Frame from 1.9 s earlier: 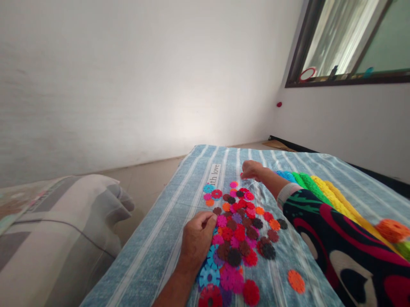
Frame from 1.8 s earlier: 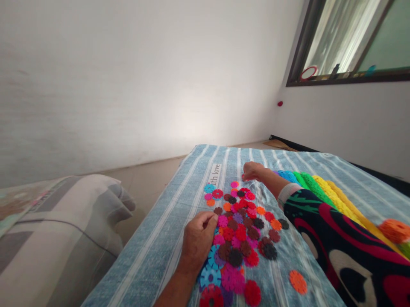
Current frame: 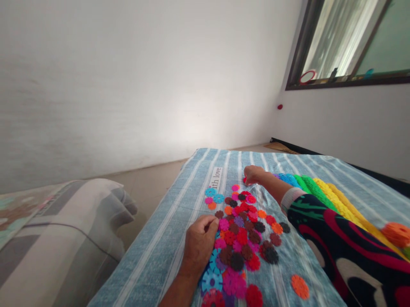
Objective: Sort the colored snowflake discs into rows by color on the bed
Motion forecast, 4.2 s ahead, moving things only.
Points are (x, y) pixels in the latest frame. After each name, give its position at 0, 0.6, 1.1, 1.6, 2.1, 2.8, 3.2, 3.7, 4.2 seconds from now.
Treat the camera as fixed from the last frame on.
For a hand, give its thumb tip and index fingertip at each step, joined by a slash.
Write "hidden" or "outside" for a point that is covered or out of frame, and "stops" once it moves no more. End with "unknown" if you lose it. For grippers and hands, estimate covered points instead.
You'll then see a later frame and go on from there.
light blue snowflake disc: (210, 193) (210, 193) (210, 193) (207, 192) (215, 194) (219, 204) (223, 196) (277, 246) (274, 230)
left hand: (217, 220)/(220, 225) (219, 219)/(220, 222) (220, 218)/(222, 217) (219, 220)/(223, 220) (221, 220)/(224, 221) (215, 214)/(220, 218) (215, 213)/(218, 218) (219, 220)/(219, 220) (222, 227)/(221, 225)
right hand: (245, 182)/(247, 179) (248, 176)/(247, 169) (246, 199)/(242, 194) (207, 194)/(209, 190) (215, 190)/(218, 189) (218, 204)/(223, 198) (225, 196)/(226, 194) (273, 236)/(276, 238) (270, 217)/(267, 216)

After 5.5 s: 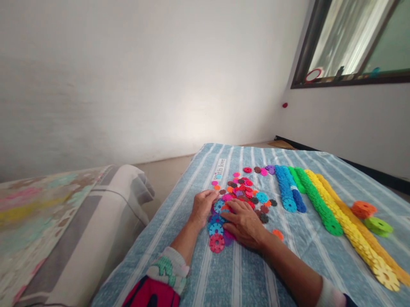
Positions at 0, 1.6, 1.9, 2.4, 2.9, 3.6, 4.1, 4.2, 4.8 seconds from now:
light blue snowflake disc: (290, 205) (290, 205) (290, 205) (290, 205) (290, 205) (286, 196) stops
dark blue snowflake disc: hidden hidden (224, 198) (257, 196) (304, 188) (301, 188) stops
right hand: (225, 224)/(221, 218) (224, 207)/(223, 203) (223, 204)/(226, 201) (261, 196)/(262, 201) (307, 185)/(302, 190) (303, 184)/(298, 189) (301, 186)/(297, 191) stops

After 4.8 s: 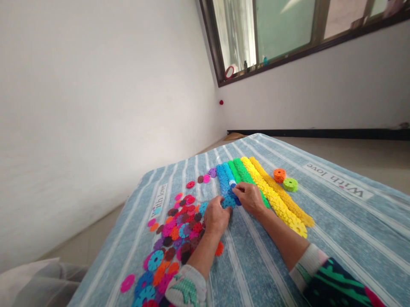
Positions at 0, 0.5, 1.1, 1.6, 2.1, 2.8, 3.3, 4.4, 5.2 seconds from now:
light blue snowflake disc: (227, 202) (218, 203) (217, 214) (224, 234) stops
dark blue snowflake disc: (233, 190) (233, 190) (231, 195) hidden hidden (214, 204) (222, 203) (238, 199) hidden
left hand: (229, 207)/(225, 200) (220, 208)/(217, 210) (220, 216)/(221, 214) (221, 215)/(220, 215) (231, 204)/(224, 199) (218, 206)/(213, 203) (225, 206)/(222, 200) (234, 208)/(225, 200) (212, 218)/(211, 220)
right hand: (233, 189)/(233, 193) (233, 188)/(233, 193) (231, 192)/(231, 197) (232, 187)/(233, 193) (233, 186)/(233, 191) (228, 195)/(228, 198) (227, 191)/(229, 197) (239, 181)/(236, 184) (233, 189)/(231, 194)

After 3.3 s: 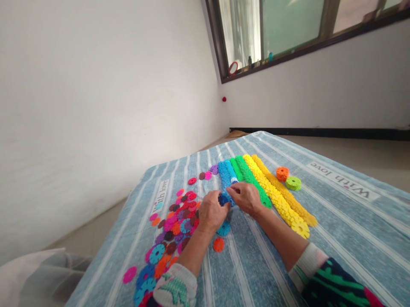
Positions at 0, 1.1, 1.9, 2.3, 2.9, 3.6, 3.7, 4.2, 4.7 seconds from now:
dark blue snowflake disc: (224, 200) (239, 197) hidden hidden hidden hidden hidden hidden hidden
dark blue snowflake disc: hidden hidden hidden hidden hidden (135, 298) (133, 297) (170, 284) (194, 262)
left hand: (227, 203)/(223, 197) (235, 206)/(226, 197) (213, 215)/(212, 216) (158, 255)/(160, 254) (147, 285)/(146, 289) (148, 278)/(150, 275) (146, 274)/(150, 270) (174, 275)/(180, 271) (182, 273)/(188, 271)
right hand: (229, 188)/(230, 194) (241, 179)/(237, 181) (235, 186)/(232, 191) (224, 217)/(224, 224) (223, 224)/(230, 230) (231, 232)/(232, 231) (231, 231)/(232, 231) (203, 265)/(201, 262) (209, 246)/(206, 253)

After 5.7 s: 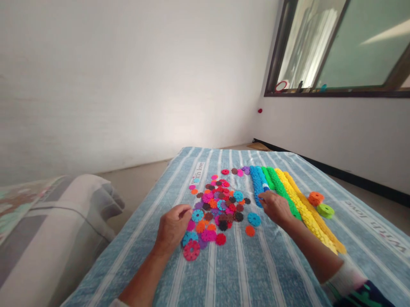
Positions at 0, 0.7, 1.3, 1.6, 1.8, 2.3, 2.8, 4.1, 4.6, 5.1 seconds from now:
dark blue snowflake disc: hidden (217, 215) (217, 215) (216, 217) (217, 216) (227, 202) (269, 197) (271, 203) stops
right hand: (261, 200)/(258, 199) (222, 219)/(223, 217) (224, 209)/(226, 211) (223, 222)/(219, 222) (222, 225)/(219, 222) (234, 205)/(232, 207) (265, 195)/(262, 197) (222, 193)/(224, 197) (226, 211)/(224, 210) (218, 215)/(216, 210)

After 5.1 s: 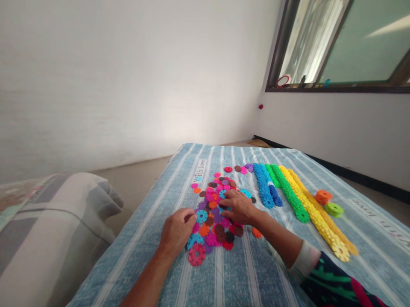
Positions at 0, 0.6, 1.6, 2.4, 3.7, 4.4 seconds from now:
light blue snowflake disc: hidden hidden (262, 216) (261, 218) (274, 205) (271, 205)
right hand: (223, 215)/(221, 209) (235, 206)/(231, 202) (265, 213)/(264, 213) (262, 220)/(262, 217) (273, 206)/(270, 201) (240, 211)/(239, 212)

